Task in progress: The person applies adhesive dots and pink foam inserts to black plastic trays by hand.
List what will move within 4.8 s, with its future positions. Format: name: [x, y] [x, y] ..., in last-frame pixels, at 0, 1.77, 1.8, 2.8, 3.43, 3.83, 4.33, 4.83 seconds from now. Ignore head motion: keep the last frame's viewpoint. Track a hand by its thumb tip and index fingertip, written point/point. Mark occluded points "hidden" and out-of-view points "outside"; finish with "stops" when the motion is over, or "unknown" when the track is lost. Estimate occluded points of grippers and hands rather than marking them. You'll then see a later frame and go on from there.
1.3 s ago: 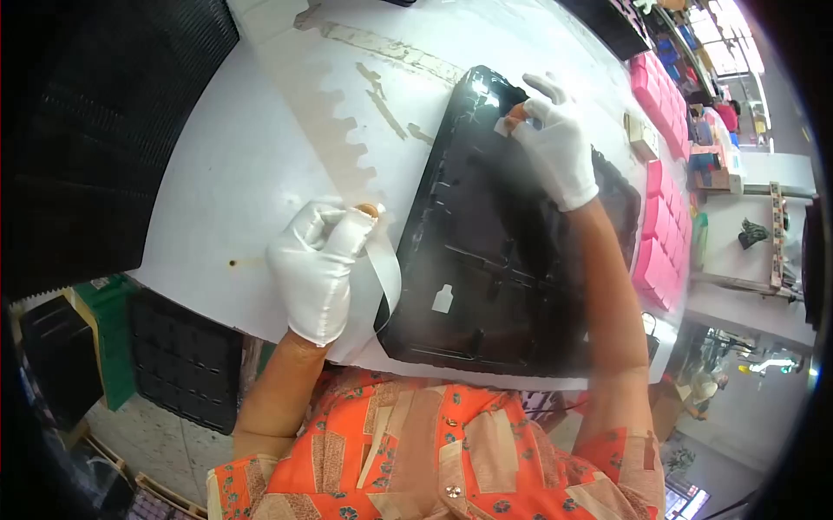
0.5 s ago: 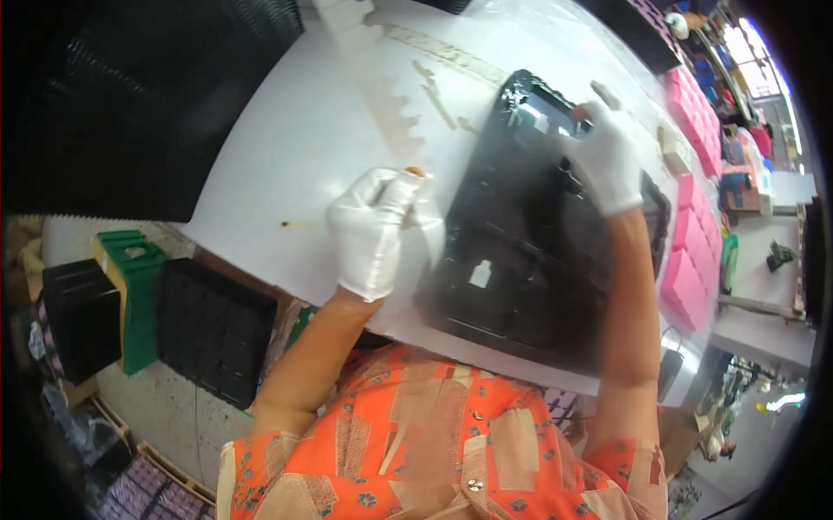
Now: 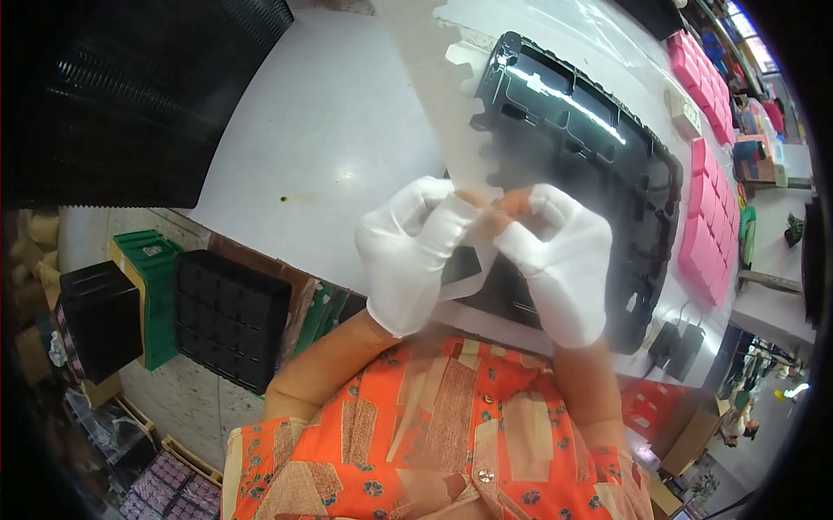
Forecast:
white serrated adhesive strip: [449, 110] [176, 123] stops
small white backing tab: hidden [652, 181] [652, 181] [652, 181] [653, 185] [652, 189] [573, 185] hidden
left hand: [468, 204]/[474, 201] [358, 148]/[347, 99] [359, 148]/[348, 99] [391, 57]/[401, 46] [385, 67]/[400, 52] [401, 66]/[411, 48] [568, 187]/[563, 157] [459, 48]/[462, 53]
right hand: [489, 219]/[493, 214] [651, 175]/[666, 171] [650, 175]/[667, 171] [653, 186]/[661, 177] [658, 182]/[662, 180] [658, 196]/[662, 194] [596, 179]/[608, 176] [553, 84]/[551, 79]

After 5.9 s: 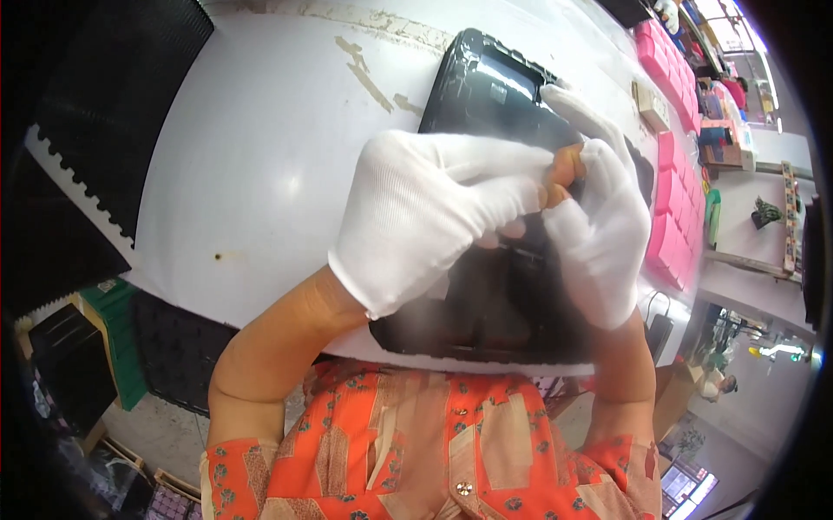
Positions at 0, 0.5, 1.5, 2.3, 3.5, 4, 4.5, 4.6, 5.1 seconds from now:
small white backing tab: [439, 287] [439, 287] [458, 312] hidden hidden hidden hidden hidden hidden
small white backing tab: [602, 315] [602, 315] [602, 315] [602, 315] [602, 315] [601, 375] hidden hidden hidden
left hand: [543, 189]/[532, 160] [383, 310]/[387, 301] [358, 329]/[361, 317] [484, 376]/[486, 371] [510, 375]/[514, 360] [516, 387]/[522, 365] [404, 379]/[408, 372] [340, 353]/[346, 350] [278, 206]/[278, 205]
right hand: [540, 191]/[553, 191] [501, 293]/[494, 286] [485, 308]/[487, 315] [592, 342]/[601, 340] [606, 308]/[614, 308] [597, 360]/[605, 367] [480, 402]/[478, 405] [494, 401]/[492, 399] [495, 330]/[485, 314]

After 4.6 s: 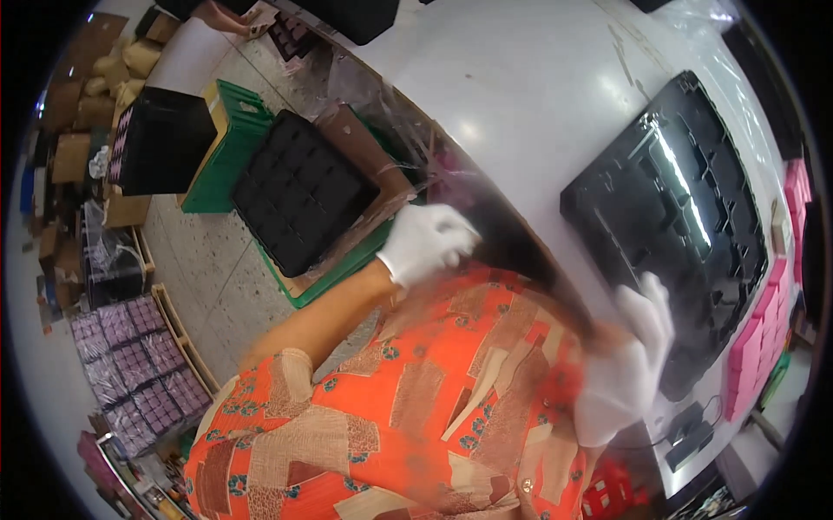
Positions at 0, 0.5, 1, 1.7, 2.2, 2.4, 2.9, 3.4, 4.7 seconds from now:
pink foam insert sheet: [759, 338] [759, 338] [759, 338] [759, 338] [759, 338] [759, 338] [762, 331] [760, 330] [681, 307]
left hand: [468, 239]/[473, 243] [447, 138]/[447, 138] [461, 153]/[458, 156] [421, 197]/[423, 183] [618, 193]/[585, 190] [628, 179]/[599, 176] [639, 190]/[613, 187] [671, 187]/[638, 186] [741, 245]/[736, 243]
right hand: [598, 345]/[607, 332] [630, 276]/[630, 253] [639, 305]/[644, 279] [713, 385]/[715, 388] [739, 320]/[748, 333] [744, 330]/[745, 342] [747, 344]/[744, 343] [764, 360]/[762, 353] [674, 377]/[698, 368]

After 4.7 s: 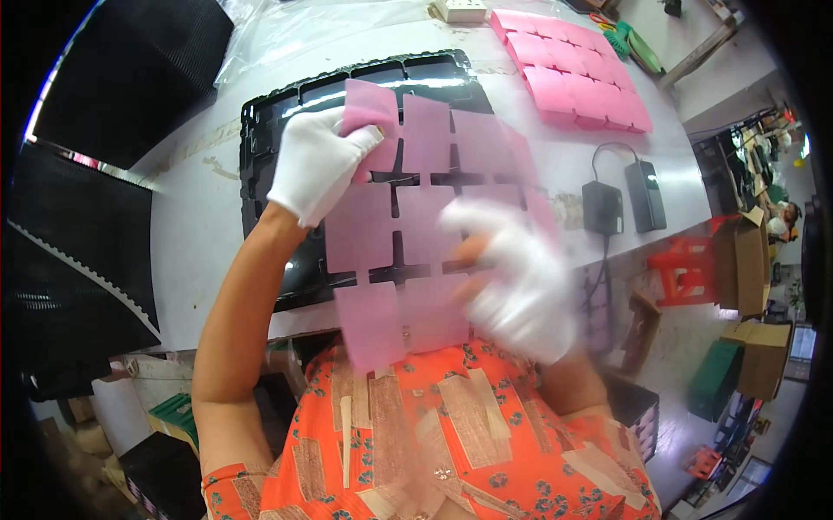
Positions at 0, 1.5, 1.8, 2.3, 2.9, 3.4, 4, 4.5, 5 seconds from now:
pink foam insert sheet: [436, 214] [361, 184] [358, 185] [375, 179] [370, 164] [376, 158] [371, 162] [372, 168] [374, 172]
left hand: [381, 128]/[387, 128] [239, 123]/[238, 110] [240, 123]/[245, 112] [245, 118]/[249, 118] [216, 120]/[223, 108] [227, 114]/[232, 104] [238, 117]/[244, 110] [248, 121]/[251, 116] [249, 117]/[250, 120]
right hand: [471, 274]/[472, 244] [490, 60]/[481, 53] [497, 56]/[481, 52] [514, 46]/[505, 43] [473, 47]/[462, 41] [483, 49]/[474, 41] [478, 58]/[471, 51] [467, 61]/[462, 62] [458, 62]/[462, 64]

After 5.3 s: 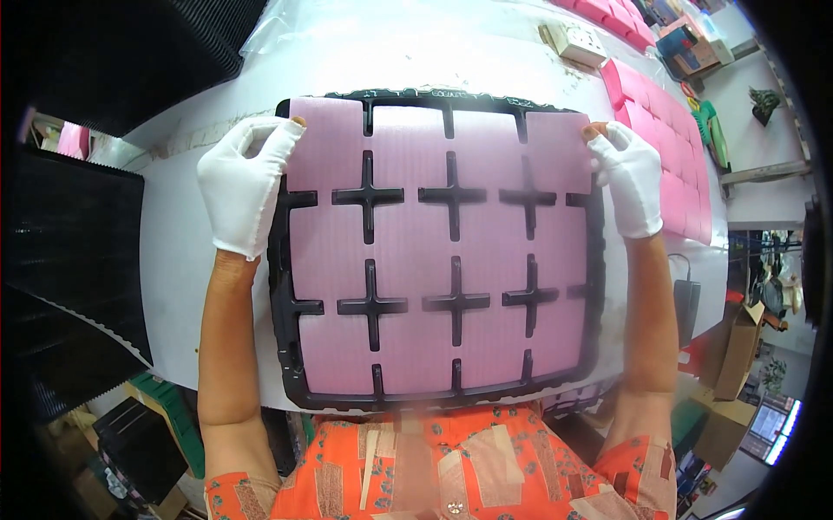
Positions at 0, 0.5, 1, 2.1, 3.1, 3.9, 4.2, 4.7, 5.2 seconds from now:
left hand: [296, 126]/[290, 129] [297, 129]/[291, 129] [246, 142]/[229, 108] [363, 269]/[297, 152] [352, 293]/[289, 175] [384, 245]/[315, 146] [365, 237]/[297, 141] [346, 232]/[314, 157] [373, 203]/[348, 132]
right hand: [582, 127]/[582, 131] [586, 132]/[587, 135] [623, 165]/[620, 155] [575, 227]/[607, 169] [564, 280]/[575, 197] [537, 206]/[568, 138] [545, 217]/[572, 155] [553, 191]/[568, 145] [624, 247]/[635, 203]

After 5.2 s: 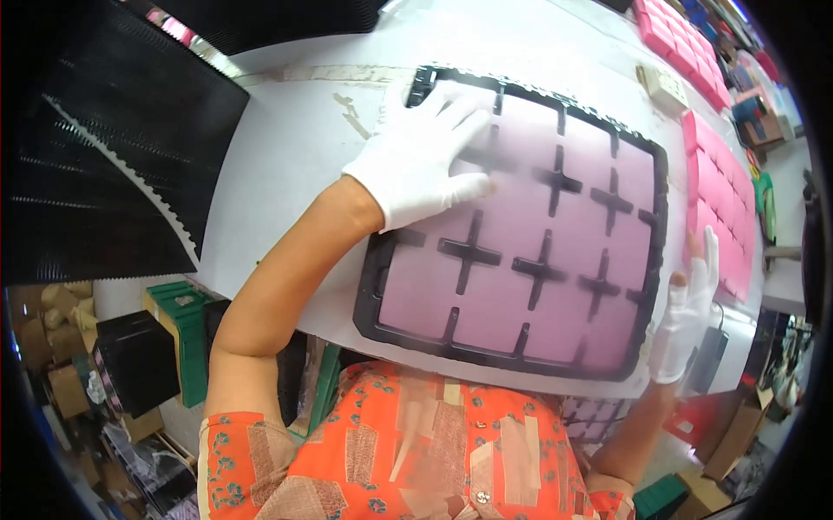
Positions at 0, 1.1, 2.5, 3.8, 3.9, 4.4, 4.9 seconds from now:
left hand: [483, 169]/[472, 104] [491, 159]/[486, 90] [472, 349]/[458, 230] [435, 383]/[412, 300] [451, 372]/[434, 284] [462, 358]/[442, 263] [434, 379]/[398, 292]
right hand: [678, 262]/[691, 230] [610, 170]/[626, 132] [598, 338]/[634, 282] [584, 389]/[613, 320] [579, 378]/[616, 312] [563, 344]/[618, 300] [566, 364]/[610, 314]

